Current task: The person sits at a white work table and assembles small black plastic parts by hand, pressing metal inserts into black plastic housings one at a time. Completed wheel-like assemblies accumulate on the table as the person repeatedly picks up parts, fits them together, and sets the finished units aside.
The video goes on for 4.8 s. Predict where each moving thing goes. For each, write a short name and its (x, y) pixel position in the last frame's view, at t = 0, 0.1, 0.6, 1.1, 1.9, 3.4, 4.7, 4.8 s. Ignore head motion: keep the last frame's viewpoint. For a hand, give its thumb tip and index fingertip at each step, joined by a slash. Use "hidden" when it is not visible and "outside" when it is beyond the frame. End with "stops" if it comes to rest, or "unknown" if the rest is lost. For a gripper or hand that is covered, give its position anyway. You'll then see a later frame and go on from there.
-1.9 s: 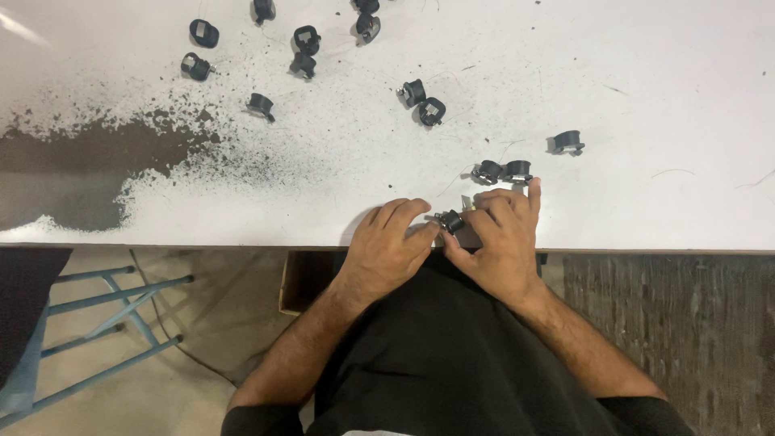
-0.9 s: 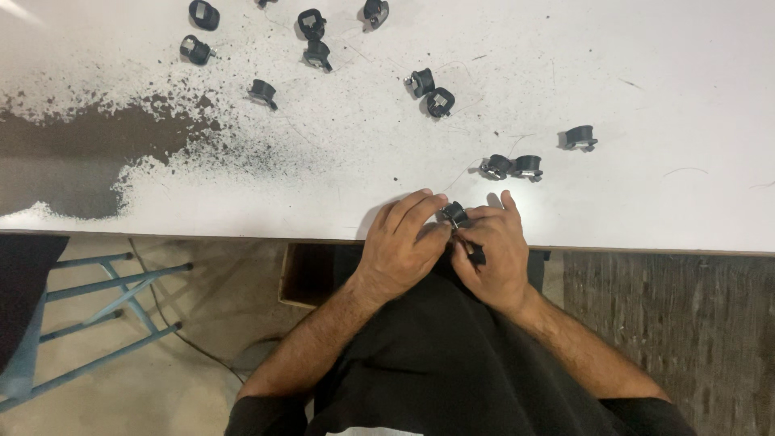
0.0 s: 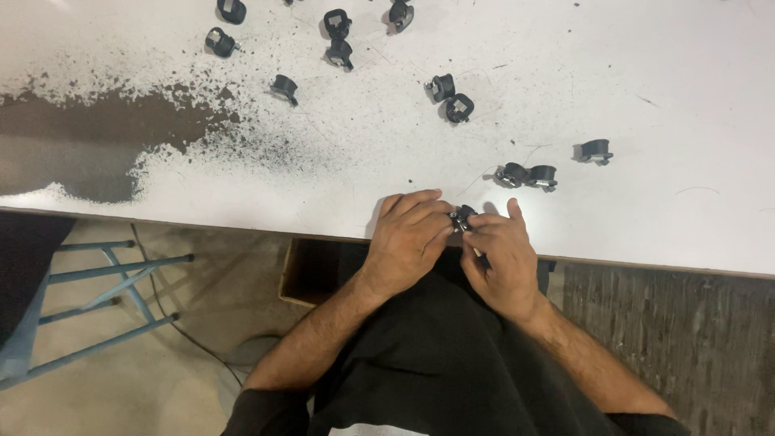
small cutter blade: (477, 253) (475, 249) (479, 198) (478, 203) (476, 249) (535, 183) (486, 248) (485, 246)
black plastic bobbin: (463, 218) (461, 217) (460, 218) (463, 221) (466, 225) (534, 161) stops
black plastic bobbin: (441, 87) (441, 87) (441, 87) (441, 87) (441, 87) (475, 141) (466, 216) (467, 215)
left hand: (447, 231)/(450, 220) (444, 232)/(446, 221) (448, 213)/(448, 203) (450, 226)/(450, 219) (452, 231)/(444, 227) (483, 157)/(476, 123) (455, 229)/(455, 220) (454, 230)/(455, 220)
right hand: (467, 243)/(469, 241) (466, 244)/(467, 240) (461, 235)/(471, 209) (459, 239)/(471, 215) (466, 249)/(474, 238) (537, 189)/(537, 179) (475, 242)/(482, 230) (474, 243)/(479, 231)

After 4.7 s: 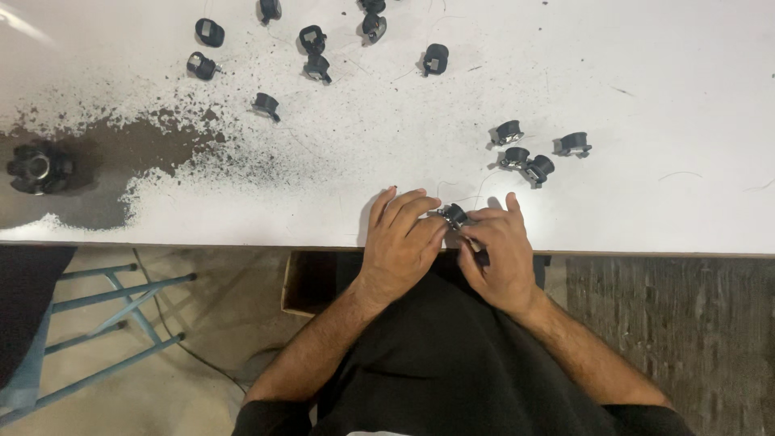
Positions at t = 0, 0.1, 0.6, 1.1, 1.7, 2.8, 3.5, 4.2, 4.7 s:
small cutter blade: (475, 247) (474, 245) (473, 246) (467, 249) (475, 200) (475, 202) (466, 248) (484, 211) (477, 183)
black plastic bobbin: (452, 217) (453, 216) (454, 214) (449, 213) (453, 214) (452, 218) (453, 218) (525, 179) (544, 163)
black plastic bobbin: (435, 58) (435, 58) (435, 58) (435, 58) (435, 58) (435, 58) (435, 58) (436, 59) (443, 213)
left hand: (444, 231)/(442, 221) (442, 232)/(442, 222) (449, 227)/(445, 222) (440, 225)/(439, 217) (437, 213)/(432, 210) (435, 223)/(430, 218) (439, 225)/(433, 224) (435, 79)/(436, 27) (430, 223)/(446, 194)
right hand: (464, 242)/(469, 230) (464, 243)/(466, 231) (461, 241)/(465, 229) (459, 243)/(461, 240) (470, 231)/(473, 213) (455, 234)/(466, 213) (457, 246)/(461, 235) (488, 224)/(491, 217) (455, 232)/(466, 197)

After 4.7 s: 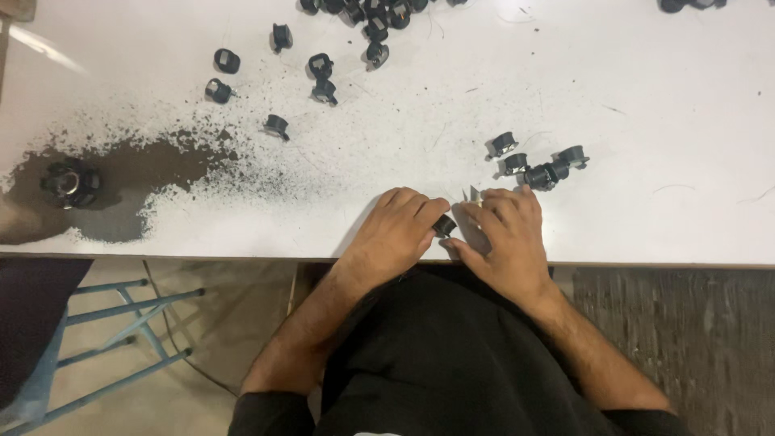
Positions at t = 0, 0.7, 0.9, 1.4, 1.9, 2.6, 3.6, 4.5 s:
small cutter blade: (475, 196) (477, 212) (474, 237) (471, 261) (469, 259) (466, 258) (470, 212) (471, 209)
left hand: (430, 235)/(446, 207) (436, 247)/(434, 230) (442, 247)/(437, 233) (440, 243)/(441, 235) (445, 235)/(440, 233) (441, 243)/(441, 235) (435, 234)/(432, 227) (433, 235)/(426, 232)
right hand: (455, 243)/(464, 210) (458, 247)/(471, 230) (466, 253)/(468, 246) (461, 256)/(460, 246) (461, 258)/(458, 246) (461, 250)/(458, 249) (451, 245)/(462, 221) (456, 247)/(464, 225)

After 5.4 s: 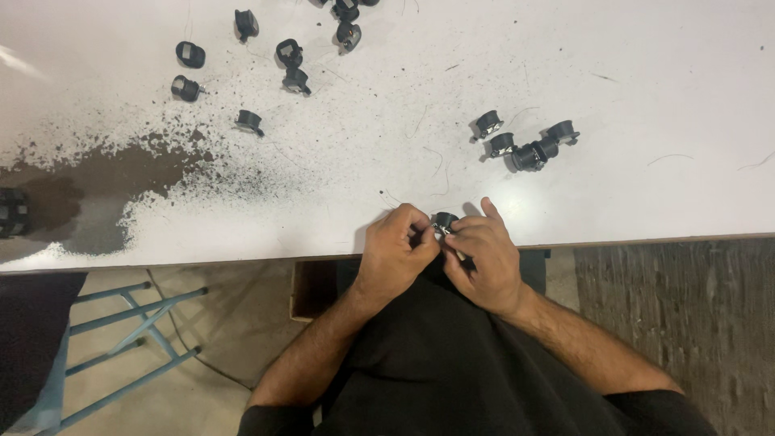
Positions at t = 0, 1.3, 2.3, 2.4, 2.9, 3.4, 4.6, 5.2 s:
small cutter blade: (460, 253) (368, 220) (466, 196) (479, 202) (458, 188) (474, 198) (471, 255) (468, 255)
black plastic bobbin: (249, 121) (249, 121) (249, 121) (249, 121) (360, 175) (467, 227) (450, 222) (449, 224)
black plastic bobbin: (288, 53) (288, 53) (380, 97) (444, 101) stops
black plastic bobbin: (246, 24) (246, 24) (361, 107) (383, 121) stops
black plastic bobbin: (190, 55) (190, 55) (375, 129) (394, 142) stops
black plastic bobbin: (185, 88) (185, 88) (348, 141) (361, 150) stops
left hand: (432, 230)/(422, 228) (204, 238)/(189, 239) (346, 95)/(347, 74) (341, 163)/(325, 137) (420, 235)/(422, 213) (446, 243)/(451, 231) (439, 240)/(441, 233) (438, 234)/(438, 230)
right hand: (446, 249)/(451, 241) (367, 231)/(364, 216) (471, 207)/(471, 202) (480, 212)/(482, 204) (445, 241)/(454, 205) (467, 248)/(468, 216) (461, 251)/(464, 242) (457, 250)/(461, 243)

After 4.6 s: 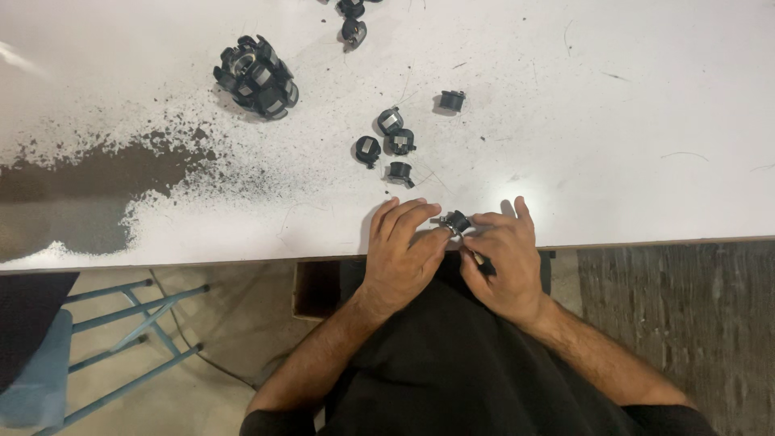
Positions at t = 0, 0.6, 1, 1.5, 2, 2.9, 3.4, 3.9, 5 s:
small cutter blade: (477, 257) (474, 256) (468, 261) (468, 255) (474, 198) (473, 205) (475, 205) (469, 206) (478, 259)
left hand: (444, 241)/(447, 234) (444, 235)/(444, 231) (441, 236)/(441, 231) (439, 237)/(440, 228) (429, 217)/(429, 210) (434, 237)/(438, 230) (436, 236)/(440, 223) (444, 235)/(443, 225) (449, 239)/(438, 236)
right hand: (467, 252)/(470, 244) (463, 251)/(467, 245) (458, 255)/(466, 255) (465, 248)/(461, 243) (457, 240)/(462, 213) (456, 247)/(468, 225) (457, 244)/(470, 223) (455, 250)/(465, 225) (471, 252)/(472, 246)

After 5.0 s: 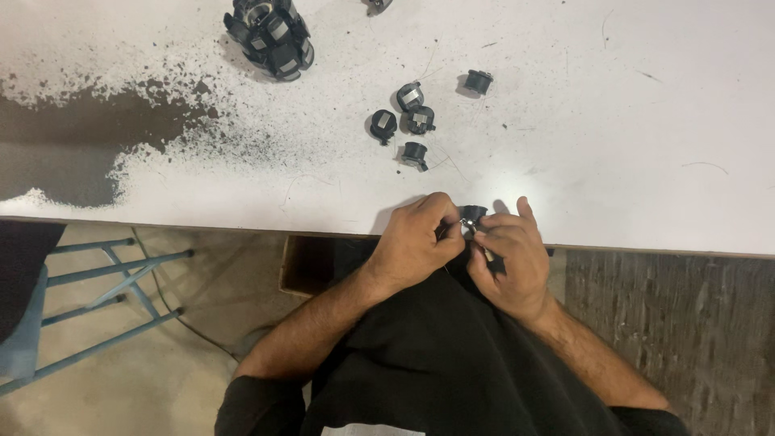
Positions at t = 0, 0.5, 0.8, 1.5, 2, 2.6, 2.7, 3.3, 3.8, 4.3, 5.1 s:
small cutter blade: (484, 251) (547, 184) (508, 200) (481, 188) (487, 224) (476, 244) (475, 244) (471, 249) (475, 249) (483, 217) (475, 187)
black plastic bobbin: (471, 218) (541, 147) (588, 102) stops
black plastic bobbin: (414, 155) (417, 162) (443, 186) (461, 208) stops
left hand: (458, 227)/(447, 223) (408, 180)/(423, 151) (434, 205)/(441, 175) (444, 217)/(455, 196) (445, 224)/(443, 216) (442, 226)/(444, 218) (445, 227)/(445, 221) (441, 221)/(441, 216) (442, 220)/(446, 212) (432, 221)/(429, 206) (430, 212)/(431, 205)
right hand: (477, 243)/(481, 237) (544, 193)/(551, 182) (514, 221)/(500, 210) (461, 225)/(475, 202) (479, 230)/(481, 225) (465, 236)/(470, 228) (464, 238)/(469, 230) (461, 240)/(467, 239) (462, 231)/(468, 236) (484, 231)/(476, 226) (455, 224)/(469, 201)

